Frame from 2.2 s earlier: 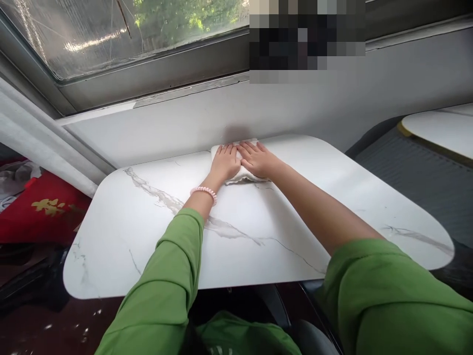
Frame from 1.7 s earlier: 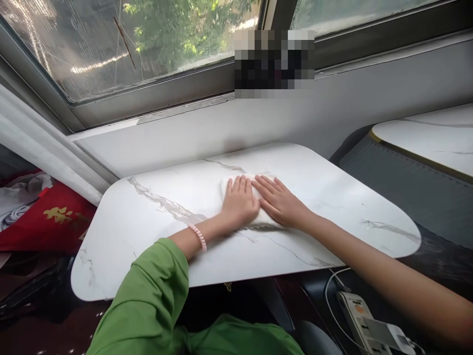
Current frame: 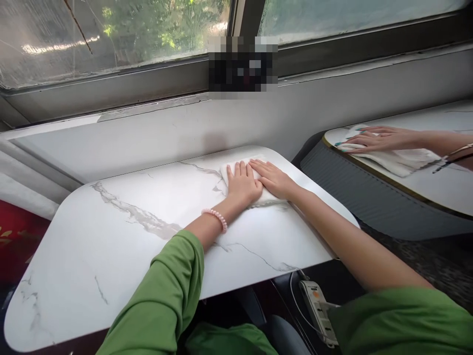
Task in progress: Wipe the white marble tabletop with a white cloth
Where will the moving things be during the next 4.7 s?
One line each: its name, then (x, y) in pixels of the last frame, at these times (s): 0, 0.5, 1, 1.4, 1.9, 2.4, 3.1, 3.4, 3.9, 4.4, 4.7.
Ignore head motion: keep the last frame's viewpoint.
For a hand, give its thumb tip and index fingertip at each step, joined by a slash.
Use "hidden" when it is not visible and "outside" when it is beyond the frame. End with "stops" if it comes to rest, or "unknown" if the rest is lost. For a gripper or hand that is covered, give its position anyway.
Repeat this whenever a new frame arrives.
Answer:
white folded cloth: (253, 183) (323, 233) (300, 203) (264, 162) (261, 161) (306, 213) (256, 191) (229, 164) (242, 181) (268, 241) (232, 209)
left hand: (257, 179)/(249, 164) (336, 231)/(315, 204) (309, 201)/(295, 180) (266, 158)/(262, 148) (262, 157)/(258, 146) (315, 209)/(302, 188) (259, 184)/(255, 169) (229, 160)/(228, 151) (243, 176)/(240, 164) (276, 241)/(265, 214) (234, 201)/(231, 186)
right hand: (259, 176)/(247, 163) (333, 228)/(317, 202) (309, 197)/(293, 180) (270, 158)/(259, 148) (267, 156)/(258, 147) (315, 207)/(300, 189) (263, 182)/(253, 169) (234, 159)/(228, 150) (247, 177)/(240, 164) (275, 239)/(264, 210) (237, 201)/(229, 184)

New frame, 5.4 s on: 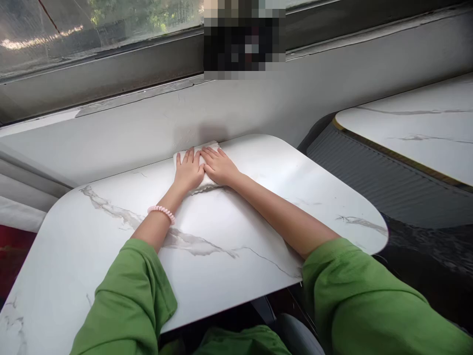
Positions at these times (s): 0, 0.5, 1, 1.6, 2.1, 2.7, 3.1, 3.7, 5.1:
white folded cloth: (200, 168) (230, 258) (207, 237) (171, 175) (175, 186) (191, 282) (156, 226) (139, 185) (105, 227)
left hand: (200, 162)/(198, 150) (239, 253)/(229, 222) (210, 230)/(206, 206) (168, 170)/(169, 158) (173, 184)/(172, 170) (184, 274)/(183, 242) (149, 215)/(151, 197) (132, 177)/(136, 167) (97, 216)/(105, 201)
right hand: (204, 163)/(200, 151) (239, 254)/(228, 223) (213, 230)/(206, 205) (172, 170)/(171, 158) (176, 185)/(174, 170) (186, 276)/(178, 250) (152, 219)/(151, 199) (137, 181)/(135, 168) (98, 222)/(103, 201)

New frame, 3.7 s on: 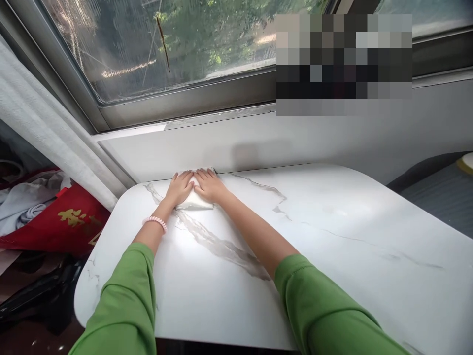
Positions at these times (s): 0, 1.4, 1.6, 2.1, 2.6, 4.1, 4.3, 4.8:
white folded cloth: (195, 190) (162, 220) (162, 204) (160, 205) (127, 273) (127, 238) (112, 281) (133, 260)
left hand: (192, 181)/(195, 174) (159, 209)/(165, 197) (158, 194)/(163, 186) (158, 196)/(162, 188) (124, 260)/(133, 237) (127, 223)/(134, 210) (109, 264)/(118, 241) (127, 248)/(136, 231)
right hand: (195, 186)/(194, 174) (160, 214)/(164, 197) (158, 200)/(162, 185) (158, 202)/(161, 187) (122, 270)/(130, 238) (126, 230)/(134, 211) (109, 273)/(117, 244) (127, 257)/(133, 231)

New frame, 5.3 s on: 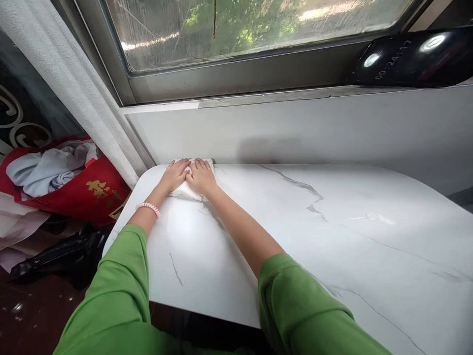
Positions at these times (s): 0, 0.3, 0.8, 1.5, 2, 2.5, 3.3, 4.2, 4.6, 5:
white folded cloth: (189, 180) (189, 196) (200, 284) (225, 188) (232, 180) (271, 274) (289, 182) (345, 280) (372, 301) (332, 199)
left hand: (187, 169)/(191, 162) (186, 185)/(189, 175) (196, 273)/(201, 242) (221, 181)/(221, 169) (231, 173)/(231, 162) (273, 262)/(268, 230) (287, 170)/(288, 161) (344, 261)/(330, 228) (370, 286)/(351, 244) (337, 187)/(326, 170)
right hand: (189, 172)/(189, 164) (189, 189)/(189, 176) (197, 280)/(193, 243) (225, 184)/(220, 170) (234, 176)/(230, 163) (272, 266)/(259, 231) (291, 172)/(288, 160) (343, 264)/(354, 233) (366, 283)/(378, 248) (338, 188)/(325, 168)

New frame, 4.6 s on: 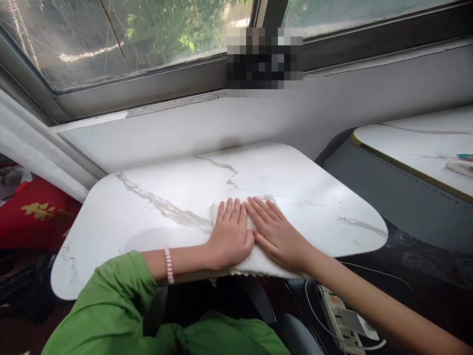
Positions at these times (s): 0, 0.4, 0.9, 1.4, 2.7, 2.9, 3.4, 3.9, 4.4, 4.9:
white folded cloth: (253, 237) (241, 176) (244, 160) (292, 214) (274, 153) (276, 153) (323, 203) (318, 225) (263, 179) (244, 159)
left hand: (252, 228)/(244, 204) (240, 167)/(235, 156) (243, 155)/(238, 145) (297, 209)/(282, 186) (275, 145)/(271, 137) (278, 146)/(273, 138) (329, 198)/(317, 178) (324, 218)/(313, 194) (265, 171)/(262, 159) (243, 153)/(242, 146)
right hand: (251, 227)/(245, 201) (241, 167)/(233, 154) (246, 155)/(240, 145) (295, 208)/(283, 185) (279, 145)/(270, 137) (281, 146)/(271, 138) (330, 198)/(316, 177) (327, 215)/(309, 193) (270, 169)/(258, 159) (248, 153)/(242, 145)

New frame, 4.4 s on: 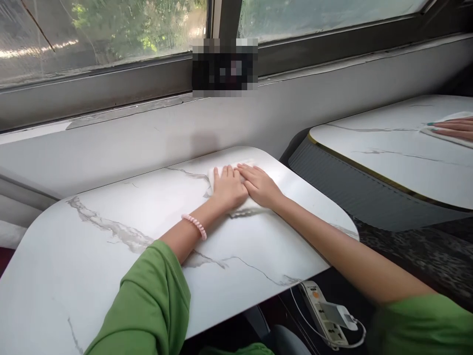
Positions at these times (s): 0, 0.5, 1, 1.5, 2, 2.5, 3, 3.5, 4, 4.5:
white folded cloth: (239, 190) (218, 170) (233, 210) (232, 273) (200, 209) (187, 179) (190, 202) (179, 300) (156, 222) (147, 192)
left hand: (241, 182)/(236, 169) (216, 163)/(215, 155) (232, 202)/(229, 186) (232, 263)/(226, 233) (199, 198)/(194, 184) (184, 170)/(186, 162) (188, 195)/(188, 181) (174, 288)/(177, 256) (149, 211)/(152, 197) (140, 182)/(144, 174)
right hand: (245, 180)/(232, 170) (221, 163)/(214, 154) (236, 201)/(227, 183) (236, 265)/(222, 232) (202, 200)/(197, 184) (188, 172)/(186, 161) (191, 196)/(190, 180) (176, 295)/(175, 255) (154, 214)/(152, 196) (145, 184)/(143, 174)

